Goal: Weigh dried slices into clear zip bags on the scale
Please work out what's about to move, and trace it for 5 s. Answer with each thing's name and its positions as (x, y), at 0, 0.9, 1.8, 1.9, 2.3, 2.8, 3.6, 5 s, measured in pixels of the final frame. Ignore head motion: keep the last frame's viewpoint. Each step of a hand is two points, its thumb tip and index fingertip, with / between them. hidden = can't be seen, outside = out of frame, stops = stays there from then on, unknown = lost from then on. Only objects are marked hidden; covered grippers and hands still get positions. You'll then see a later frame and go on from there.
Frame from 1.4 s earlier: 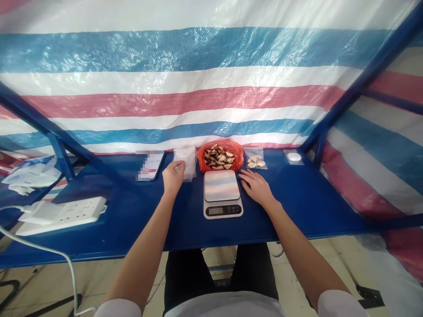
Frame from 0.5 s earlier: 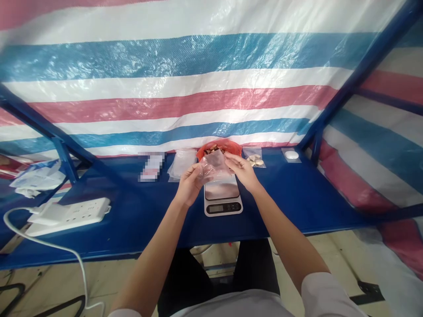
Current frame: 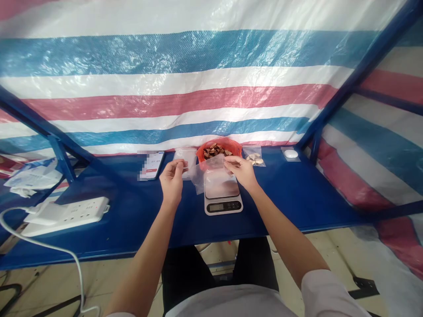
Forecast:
clear zip bag: (210, 174) (207, 181) (210, 179) (210, 179) (215, 175) (214, 170) (211, 169) (201, 156)
left hand: (183, 161)/(183, 162) (213, 161)/(208, 171) (210, 166)/(206, 172) (209, 168)/(205, 173) (226, 188)/(212, 153) (220, 175)/(213, 154) (215, 177)/(210, 156) (207, 157)/(201, 145)
right hand: (224, 163)/(223, 160) (212, 169)/(209, 174) (214, 169)/(213, 170) (216, 169)/(215, 171) (214, 166)/(214, 170) (219, 161)/(217, 158) (211, 167)/(207, 166) (217, 152)/(215, 150)

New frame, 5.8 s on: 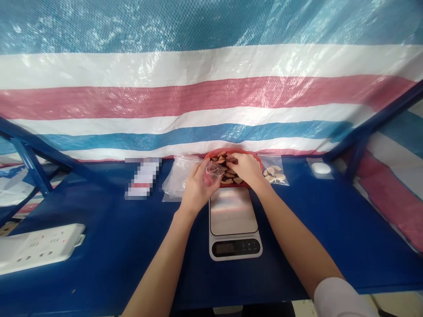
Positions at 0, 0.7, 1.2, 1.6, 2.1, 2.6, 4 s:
round pale dried slice: hidden hidden (223, 163) (225, 163) (229, 157) (221, 173) hidden
left hand: (218, 177)/(212, 159) (220, 180)/(214, 162) (220, 181)/(214, 163) (225, 181)/(218, 161) (228, 178)/(220, 160) (229, 183)/(220, 160) (224, 179)/(214, 158)
right hand: (229, 162)/(227, 158) (229, 164)/(228, 162) (232, 160)/(228, 157) (234, 160)/(228, 157) (238, 154)/(232, 152) (229, 166)/(220, 166) (240, 166)/(231, 166)

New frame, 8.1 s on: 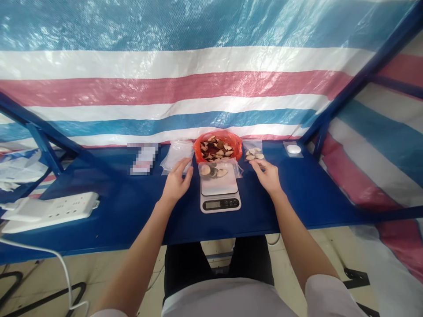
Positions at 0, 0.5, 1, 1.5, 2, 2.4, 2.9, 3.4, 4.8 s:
clear zip bag: (219, 170) (219, 170) (219, 170) (219, 170) (220, 171) (221, 170) (212, 163) (203, 158) (197, 156)
left hand: (192, 168)/(193, 158) (192, 177)/(193, 167) (192, 177)/(192, 167) (192, 176)/(192, 167) (203, 173)/(206, 162) (211, 177)/(213, 163) (224, 173)/(216, 145) (210, 160)/(206, 148) (203, 158)/(201, 157)
right hand: (252, 161)/(248, 162) (245, 172)/(244, 165) (245, 172)/(244, 165) (246, 172)/(244, 165) (241, 163)/(238, 163) (230, 167)/(230, 164) (216, 158)/(210, 162) (225, 138)/(223, 140) (218, 150)/(215, 148)

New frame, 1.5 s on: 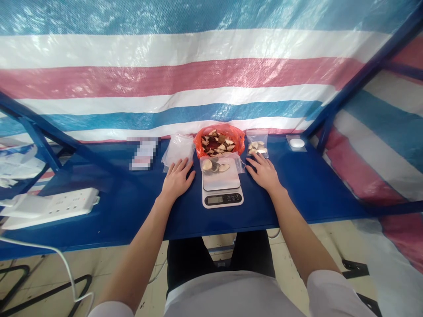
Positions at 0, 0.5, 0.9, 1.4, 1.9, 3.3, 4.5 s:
clear zip bag: (220, 165) (221, 165) (223, 164) (214, 157) (204, 152) (198, 151) (197, 150)
left hand: (193, 171)/(192, 162) (205, 168)/(207, 157) (213, 171)/(215, 158) (226, 168)/(218, 138) (212, 154)/(207, 141) (205, 152)/(202, 151) (204, 152)/(201, 144)
right hand: (248, 166)/(246, 159) (244, 157)/(240, 158) (233, 162)/(232, 158) (217, 152)/(212, 156) (227, 131)/(224, 133) (219, 144)/(217, 142) (213, 138)/(213, 141)

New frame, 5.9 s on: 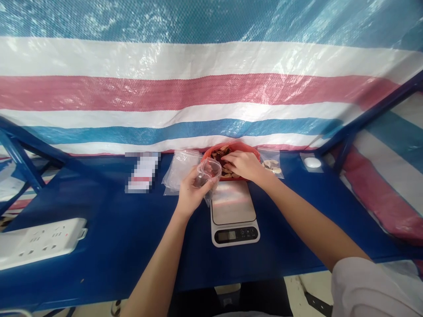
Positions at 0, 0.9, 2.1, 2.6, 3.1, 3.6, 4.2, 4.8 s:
left hand: (216, 178)/(213, 172) (216, 178)/(213, 172) (216, 178)/(213, 172) (218, 180)/(214, 171) (219, 180)/(215, 171) (212, 176)/(206, 163) (211, 175)/(203, 161) (211, 175)/(206, 165)
right hand: (226, 163)/(222, 160) (226, 165)/(223, 163) (222, 165)/(217, 160) (224, 154)/(223, 149) (210, 172)/(203, 170) (231, 158)/(224, 155) (217, 168)/(212, 171) (225, 164)/(218, 165)

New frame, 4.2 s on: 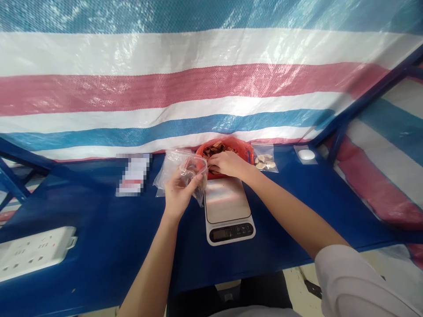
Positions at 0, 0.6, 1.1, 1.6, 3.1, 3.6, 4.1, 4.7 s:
clear zip bag: (194, 176) (194, 176) (194, 176) (194, 177) (195, 183) (196, 182) (199, 183) (217, 185)
left hand: (202, 174)/(194, 160) (202, 174)/(197, 163) (201, 175)/(194, 162) (201, 174)/(197, 165) (208, 179)/(202, 164) (208, 179)/(201, 163) (213, 184)/(200, 159) (222, 195)/(214, 166)
right hand: (210, 167)/(206, 169) (218, 162)/(212, 163) (215, 170)/(211, 172) (208, 165)/(208, 166) unknown

